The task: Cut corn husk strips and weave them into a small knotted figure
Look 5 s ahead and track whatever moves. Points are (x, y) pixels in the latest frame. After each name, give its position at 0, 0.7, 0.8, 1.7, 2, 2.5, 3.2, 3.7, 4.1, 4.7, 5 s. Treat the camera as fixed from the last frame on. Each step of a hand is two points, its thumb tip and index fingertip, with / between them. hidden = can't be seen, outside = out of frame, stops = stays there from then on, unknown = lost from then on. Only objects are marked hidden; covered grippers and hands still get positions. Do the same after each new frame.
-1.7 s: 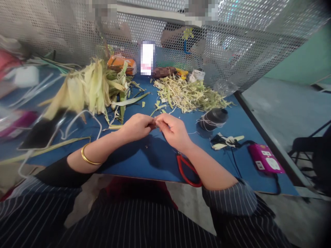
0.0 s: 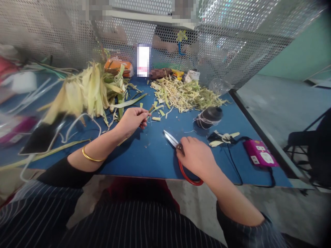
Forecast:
scissors with red and yellow handles: (181, 152) (200, 142) stops
knotted bundle of corn husk strips: (132, 132) (135, 136) (135, 137) (131, 143) (130, 144) (139, 141) (149, 150) (149, 153) stops
left hand: (150, 114)/(150, 117) (154, 117)/(155, 119) (154, 117)/(154, 119) (154, 122)/(157, 125) (153, 123)/(156, 125) (156, 125)/(158, 127) (152, 132)/(152, 129) (153, 140)/(151, 139) (147, 125)/(147, 129) (155, 125)/(152, 128) (156, 126)/(154, 131)
right hand: (181, 148)/(184, 148) (150, 122)/(153, 126) (152, 123)/(154, 126) (157, 121)/(156, 127) (155, 123)/(155, 129) (162, 118)/(162, 123) (156, 124)/(157, 129) (154, 126)/(156, 131) (155, 126)/(156, 131) (154, 123)/(155, 128) (155, 121)/(155, 123)

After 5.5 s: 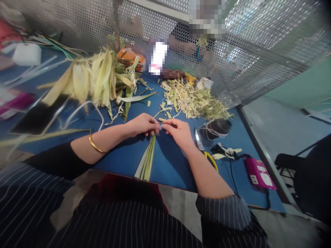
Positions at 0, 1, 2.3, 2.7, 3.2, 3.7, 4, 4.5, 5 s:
knotted bundle of corn husk strips: (149, 154) (150, 151) (144, 146) (141, 145) (140, 143) (140, 143) (142, 143) (142, 141) (143, 141)
left hand: (162, 129)/(161, 132) (162, 125)/(160, 127) (160, 130)/(162, 129) (159, 127)/(162, 127) (159, 123)/(160, 125) stops
right hand: (162, 125)/(162, 124) (163, 127)/(163, 126) (165, 130)/(164, 129) (164, 129)/(162, 129) (164, 125)/(163, 125) (162, 126)/(162, 126) (164, 125)/(164, 126) (168, 121)/(167, 121) (168, 122)/(167, 124)

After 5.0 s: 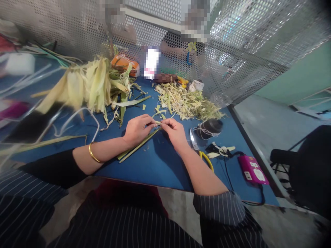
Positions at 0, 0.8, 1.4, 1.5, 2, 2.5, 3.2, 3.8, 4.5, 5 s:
knotted bundle of corn husk strips: (139, 144) (137, 145) (143, 149) (143, 150) (141, 152) (140, 155) (140, 154) (142, 151) (142, 151) (137, 143)
left hand: (155, 125)/(155, 127) (150, 123)/(149, 127) (156, 121)/(153, 125) (156, 122)/(153, 125) (156, 125)/(154, 128) (156, 133)/(157, 136) (159, 132)/(157, 135) (158, 131)/(157, 130) stops
right hand: (162, 124)/(162, 127) (163, 123)/(162, 127) (161, 126)/(162, 130) (161, 127)/(162, 131) (162, 125)/(162, 129) (159, 125)/(160, 130) (159, 127)/(158, 127) (158, 129)/(160, 133) (160, 129)/(159, 128) (158, 131)/(158, 131)

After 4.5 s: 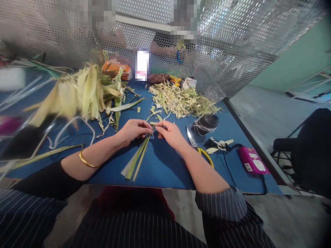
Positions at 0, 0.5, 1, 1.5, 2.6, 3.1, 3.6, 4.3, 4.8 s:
knotted bundle of corn husk strips: (140, 154) (134, 146) (135, 150) (136, 147) (136, 147) (137, 150) (137, 150) (139, 149) (128, 144)
left hand: (154, 131)/(151, 131) (156, 132)/(153, 132) (151, 130)/(153, 131) (151, 127)/(153, 127) (149, 125)/(146, 129) (154, 124)/(148, 127) (153, 123)/(148, 128) (159, 133)/(159, 131) (153, 126)/(154, 129)
right hand: (156, 129)/(155, 128) (154, 132)/(154, 133) (154, 133)/(155, 134) (154, 128)/(154, 127) (156, 127)/(157, 130) (155, 128)/(158, 132) (154, 130)/(156, 133) (158, 124)/(158, 129) (161, 121)/(161, 124)

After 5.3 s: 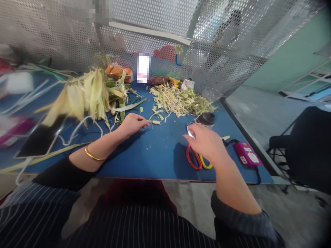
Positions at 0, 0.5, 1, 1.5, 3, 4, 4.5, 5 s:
scissors with red and yellow handles: (196, 149) (195, 145) (204, 129) (171, 115) (171, 117) (170, 119) (165, 125) (161, 131)
knotted bundle of corn husk strips: (132, 135) (138, 132) (136, 132) (135, 136) (136, 135) (140, 136) (133, 125) (132, 123)
left hand: (149, 123)/(149, 126) (153, 121)/(154, 125) (155, 118)/(157, 119) (155, 123)/(157, 124) (155, 123)/(155, 122) (157, 123)/(160, 121) (147, 112)/(149, 105) (145, 110)/(147, 104)
right hand: (187, 136)/(189, 134) (200, 158)/(200, 145) (190, 136)/(194, 124) (159, 123)/(165, 114) (162, 122)/(170, 115) (160, 123)/(163, 118) (169, 122)/(156, 126) (163, 125)/(150, 136)

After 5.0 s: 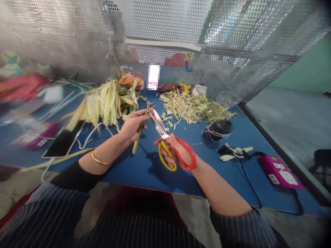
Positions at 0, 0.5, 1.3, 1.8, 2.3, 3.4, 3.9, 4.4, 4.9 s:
scissors with red and yellow handles: (168, 139) (167, 138) (166, 140) (172, 134) (166, 142) (167, 144) (166, 142) (172, 140) (172, 123)
knotted bundle of corn husk strips: (140, 130) (141, 132) (142, 134) (140, 132) (139, 137) (143, 142) (140, 135) (138, 131) (134, 130)
left hand: (153, 118)/(155, 111) (153, 120)/(156, 113) (154, 122)/(159, 115) (151, 118)/(153, 113) (153, 118)/(155, 119) (154, 118)/(153, 120) (146, 112)/(147, 111) (141, 108)/(141, 106) (138, 106)/(138, 104)
right hand: (170, 133)/(157, 144) (170, 134)/(158, 144) (167, 135)/(157, 145) (169, 132)/(164, 139) (169, 144)/(169, 139) (178, 114)/(179, 112) (180, 152)/(178, 148) (182, 146)/(175, 142) (178, 131)/(174, 130)

